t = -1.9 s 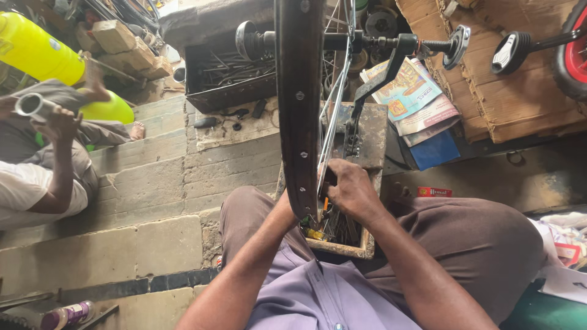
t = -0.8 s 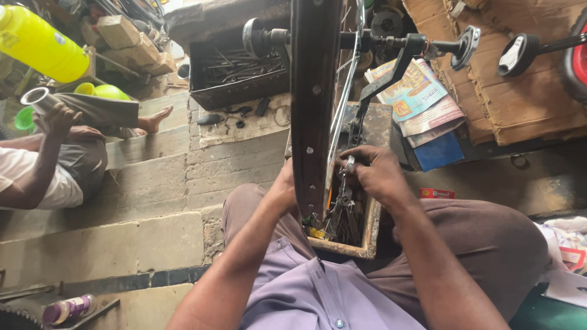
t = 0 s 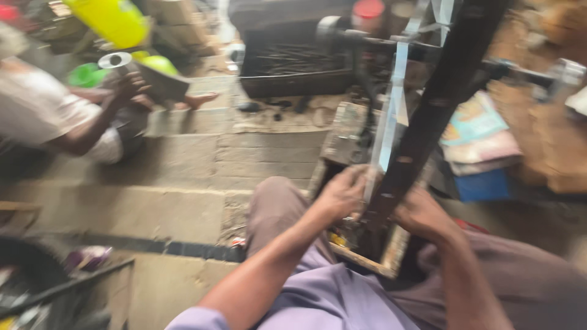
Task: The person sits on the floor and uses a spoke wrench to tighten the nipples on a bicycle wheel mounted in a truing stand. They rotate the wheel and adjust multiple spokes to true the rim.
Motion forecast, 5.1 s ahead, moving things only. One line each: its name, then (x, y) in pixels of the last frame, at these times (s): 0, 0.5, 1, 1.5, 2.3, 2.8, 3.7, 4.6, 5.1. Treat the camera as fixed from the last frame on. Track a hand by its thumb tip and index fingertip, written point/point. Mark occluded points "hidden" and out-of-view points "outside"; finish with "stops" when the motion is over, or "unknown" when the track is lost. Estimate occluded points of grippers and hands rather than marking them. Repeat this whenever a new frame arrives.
black bicycle wheel with silver spokes: (431, 73) (448, 75) (447, 74) (447, 69) (447, 79) (458, 81) (377, 83) (406, 75) (389, 72)
left hand: (374, 176)/(376, 168) (384, 172)/(376, 157) (392, 169)/(384, 156) (379, 174)/(377, 175) (380, 189)/(377, 176) (372, 190)/(380, 166) (372, 175)/(369, 180) (382, 194)/(380, 186) (372, 190)/(372, 184)
right hand: (386, 205)/(382, 197) (382, 197)/(384, 175) (403, 189)/(405, 179) (393, 201)/(398, 184) (396, 199)/(392, 185) (405, 197)/(405, 182) (382, 193)/(380, 182) (379, 204)/(374, 190) (383, 201)/(381, 197)

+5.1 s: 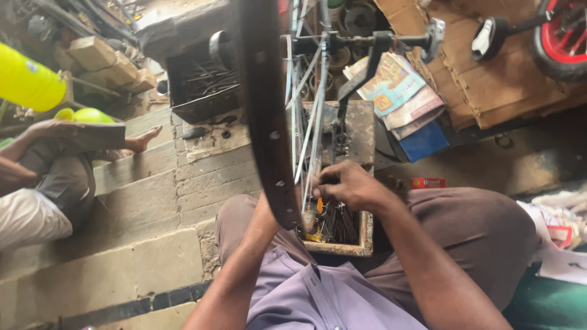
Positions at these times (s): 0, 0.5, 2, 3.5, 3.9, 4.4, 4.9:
black bicycle wheel with silver spokes: (283, 69) (276, 66) (306, 54) (306, 59) (312, 55) (322, 53) (314, 57)
left hand: (306, 186)/(305, 179) (305, 172)/(302, 165) (301, 180)/(299, 169) (302, 177)/(309, 171) (314, 184)/(319, 177) (306, 180)/(296, 178) (306, 178)/(311, 179)
right hand: (317, 194)/(316, 190) (314, 183)/(308, 171) (315, 188)/(310, 178) (322, 175)/(320, 162) (319, 186)/(312, 182) (314, 193)/(312, 188) (311, 188)/(311, 182)

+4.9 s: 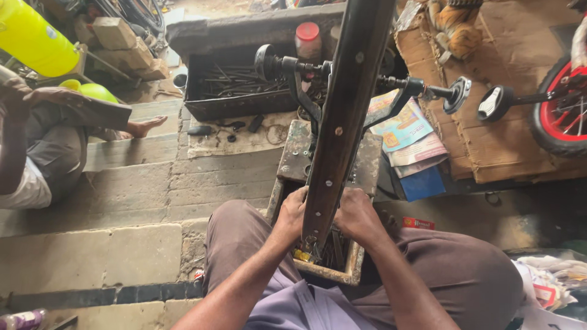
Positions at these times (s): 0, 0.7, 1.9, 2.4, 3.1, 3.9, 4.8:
black bicycle wheel with silver spokes: (349, 87) (328, 88) (331, 79) (348, 82) (374, 85) (361, 88) (378, 84)
small metal spoke wrench: hidden (331, 194) (339, 181) hidden hidden hidden hidden
left hand: (318, 193)/(320, 195) (326, 198)/(325, 187) (314, 200)/(306, 182) (324, 202)/(324, 190) (324, 197)/(319, 185) (320, 194)/(315, 186) (242, 43)/(300, 8)
right hand: (323, 204)/(322, 198) (327, 201)/(327, 184) (339, 186)/(336, 175) (325, 208)/(322, 193) (346, 201)/(349, 201) (322, 211)/(323, 202) (317, 211)/(327, 198)

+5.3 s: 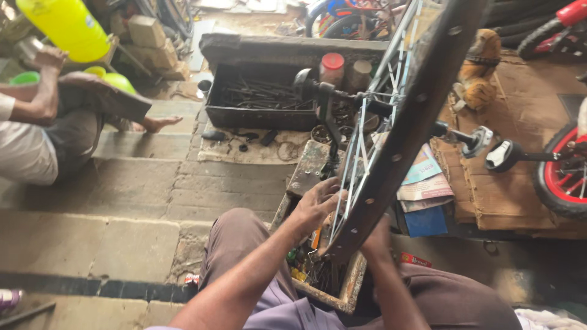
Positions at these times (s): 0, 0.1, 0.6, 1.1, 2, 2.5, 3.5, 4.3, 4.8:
black bicycle wheel with silver spokes: (404, 119) (395, 114) (394, 112) (389, 112) (393, 116) (394, 115) (339, 110) (338, 108) (355, 103)
small metal spoke wrench: hidden hidden hidden hidden hidden hidden (340, 217) (343, 203) (345, 207)
left hand: (341, 190)/(335, 177) (341, 192)/(335, 179) (331, 201)/(329, 201) (339, 210)/(336, 213) (339, 220)/(339, 209) (332, 221)/(335, 210) (346, 224)/(341, 208) (345, 205)/(343, 194) (331, 227)/(337, 198)
right hand: (348, 215)/(351, 210) (345, 217)/(355, 199) (335, 233)/(338, 218) (344, 223)/(338, 215) (338, 226)/(338, 218) (335, 227)/(339, 219) (340, 224)/(346, 219) (348, 208)/(347, 198) (344, 218)/(347, 208)

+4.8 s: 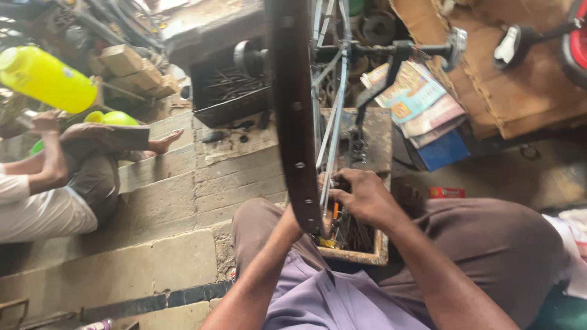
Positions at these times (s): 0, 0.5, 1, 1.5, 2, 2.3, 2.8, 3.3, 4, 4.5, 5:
black bicycle wheel with silver spokes: (307, 73) (315, 69) (331, 72) (359, 52) (352, 75) (351, 69) (369, 65) (353, 66) (371, 117) (342, 68) (326, 59)
small metal spoke wrench: (334, 183) (335, 192) hidden hidden hidden hidden hidden hidden hidden hidden (350, 179)
left hand: (328, 207)/(325, 176) (327, 201)/(324, 188) (316, 189)/(318, 192) (328, 208)/(349, 197) (347, 220)/(340, 207) (328, 199)/(330, 191) (341, 210)/(349, 198) (343, 219)/(329, 208) (337, 212)/(335, 195) (335, 191)/(343, 179) (346, 194)/(341, 188)
right hand: (334, 195)/(338, 183) (333, 202)/(332, 185) (362, 163)/(362, 149) outside outside outside outside (123, 64)/(149, 40) (397, 48)/(401, 43) (429, 128)/(426, 129) (355, 184)/(347, 171)

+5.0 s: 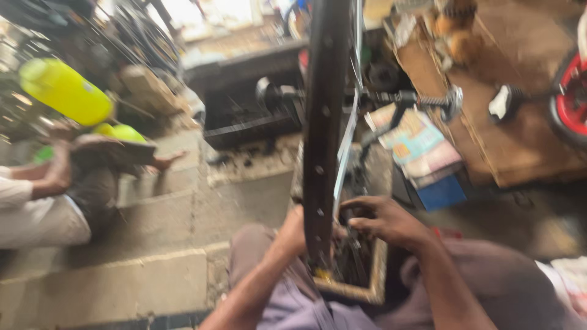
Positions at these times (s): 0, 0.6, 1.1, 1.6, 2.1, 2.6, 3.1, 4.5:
black bicycle wheel with silver spokes: (330, 101) (338, 114) (356, 115) (372, 105) (357, 106) (362, 110) (362, 105) (339, 112)
left hand: (341, 231)/(337, 225) (315, 211)/(321, 197) (309, 196)/(308, 181) (273, 173)/(289, 181) (330, 224)/(332, 215) (334, 227)/(332, 219) (336, 234)/(325, 224) (317, 215)/(319, 209)
right hand: (351, 223)/(343, 208) (336, 215)/(330, 211) (333, 232)/(335, 227) (332, 252)/(332, 232) (342, 243)/(340, 219) (351, 230)/(350, 208) (348, 236)/(342, 212) (332, 232)/(332, 221)

